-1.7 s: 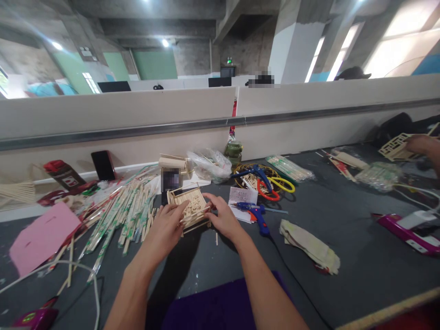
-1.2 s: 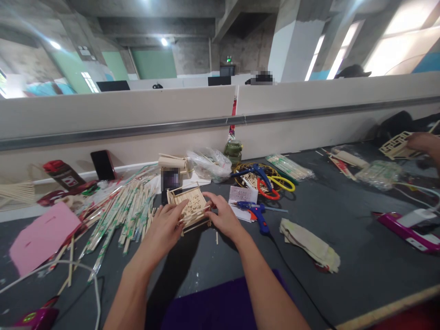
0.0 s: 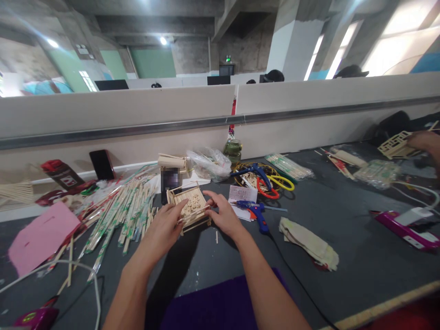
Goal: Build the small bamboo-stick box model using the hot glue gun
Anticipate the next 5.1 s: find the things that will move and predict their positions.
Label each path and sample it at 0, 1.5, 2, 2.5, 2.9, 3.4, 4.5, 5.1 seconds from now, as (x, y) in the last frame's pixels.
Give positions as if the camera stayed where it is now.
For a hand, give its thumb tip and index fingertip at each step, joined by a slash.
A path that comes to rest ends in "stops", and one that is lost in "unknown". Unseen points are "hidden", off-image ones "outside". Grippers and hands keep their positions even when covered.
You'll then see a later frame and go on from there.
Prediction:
right hand: (210, 212)/(203, 193) (210, 212)/(202, 194) (210, 212)/(202, 194) (210, 213)/(202, 194) (210, 213)/(202, 194) (210, 214)/(202, 194) (208, 227)/(212, 225) (211, 219)/(213, 217)

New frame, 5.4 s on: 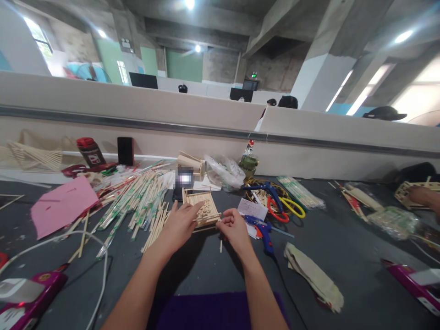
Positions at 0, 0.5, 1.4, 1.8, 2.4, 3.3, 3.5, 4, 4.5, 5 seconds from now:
right hand: (218, 224)/(222, 217) (217, 221)/(217, 219) (214, 221)/(213, 216) stops

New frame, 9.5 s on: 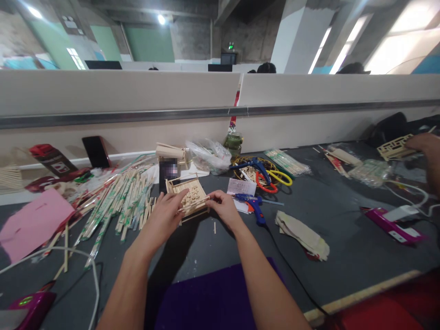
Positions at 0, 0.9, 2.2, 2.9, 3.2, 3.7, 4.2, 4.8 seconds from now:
blue hot glue gun: (253, 203) (253, 203) (249, 201) (242, 207) (233, 214) (230, 213) stops
right hand: (207, 202)/(206, 200) (206, 203)/(205, 200) (252, 207)/(258, 207) (233, 213)/(233, 211) (226, 218)/(227, 215) stops

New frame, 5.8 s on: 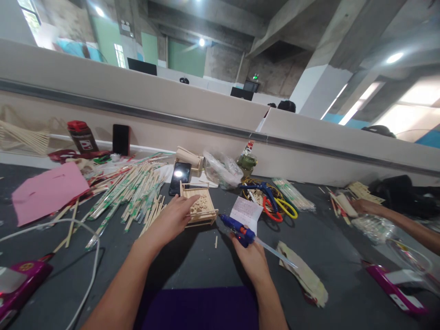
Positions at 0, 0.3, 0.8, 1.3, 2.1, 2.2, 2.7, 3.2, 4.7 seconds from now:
blue hot glue gun: (239, 229) (239, 229) (238, 230) (259, 225) (256, 227) stops
right hand: (234, 233)/(232, 228) (233, 233)/(231, 229) (234, 233)/(232, 229) (251, 227)/(252, 232) (209, 216)/(204, 219) (209, 214)/(205, 217) stops

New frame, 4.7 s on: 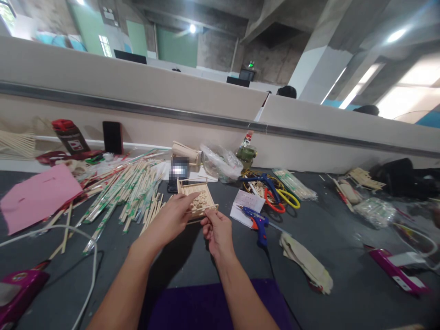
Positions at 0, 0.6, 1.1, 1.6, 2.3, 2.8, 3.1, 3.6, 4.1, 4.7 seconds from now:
right hand: (206, 208)/(207, 216) (207, 209)/(206, 216) (208, 208)/(208, 215) (210, 210)/(210, 216) (211, 208)/(211, 213) (212, 207)/(212, 214) (212, 207)/(212, 213) (213, 205)/(212, 212) (222, 209)/(227, 200) (215, 209)/(214, 202)

